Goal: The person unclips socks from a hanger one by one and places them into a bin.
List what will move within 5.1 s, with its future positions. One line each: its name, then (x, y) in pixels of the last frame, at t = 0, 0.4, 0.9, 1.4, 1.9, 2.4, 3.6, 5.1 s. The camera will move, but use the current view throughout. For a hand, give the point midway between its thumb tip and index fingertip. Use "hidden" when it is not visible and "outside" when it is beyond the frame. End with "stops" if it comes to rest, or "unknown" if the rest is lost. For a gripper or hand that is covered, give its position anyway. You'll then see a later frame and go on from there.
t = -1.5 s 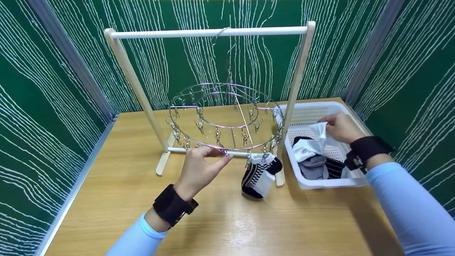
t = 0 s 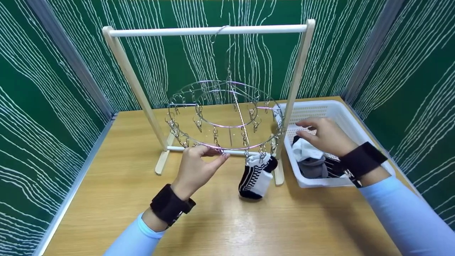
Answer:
left hand: (235, 152) (233, 152) (230, 154) (221, 153) (210, 147) (227, 156) (242, 156) (243, 155)
right hand: (305, 128) (293, 129) (283, 133) (282, 133) (275, 136) (270, 138) (264, 139) (256, 171)

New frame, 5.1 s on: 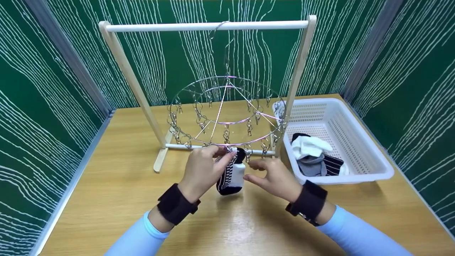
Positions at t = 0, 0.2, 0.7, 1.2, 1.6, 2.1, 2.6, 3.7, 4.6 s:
black and white checkered sock: (232, 174) (233, 173) (232, 174) (233, 176) (237, 177) (252, 178) (274, 180) (322, 133) (307, 129)
left hand: (242, 152) (242, 152) (241, 151) (240, 152) (239, 152) (235, 151) (232, 150) (230, 151) (226, 155)
right hand: (255, 169) (250, 173) (247, 176) (246, 174) (251, 177) (268, 181) (293, 180) (332, 133) (329, 136)

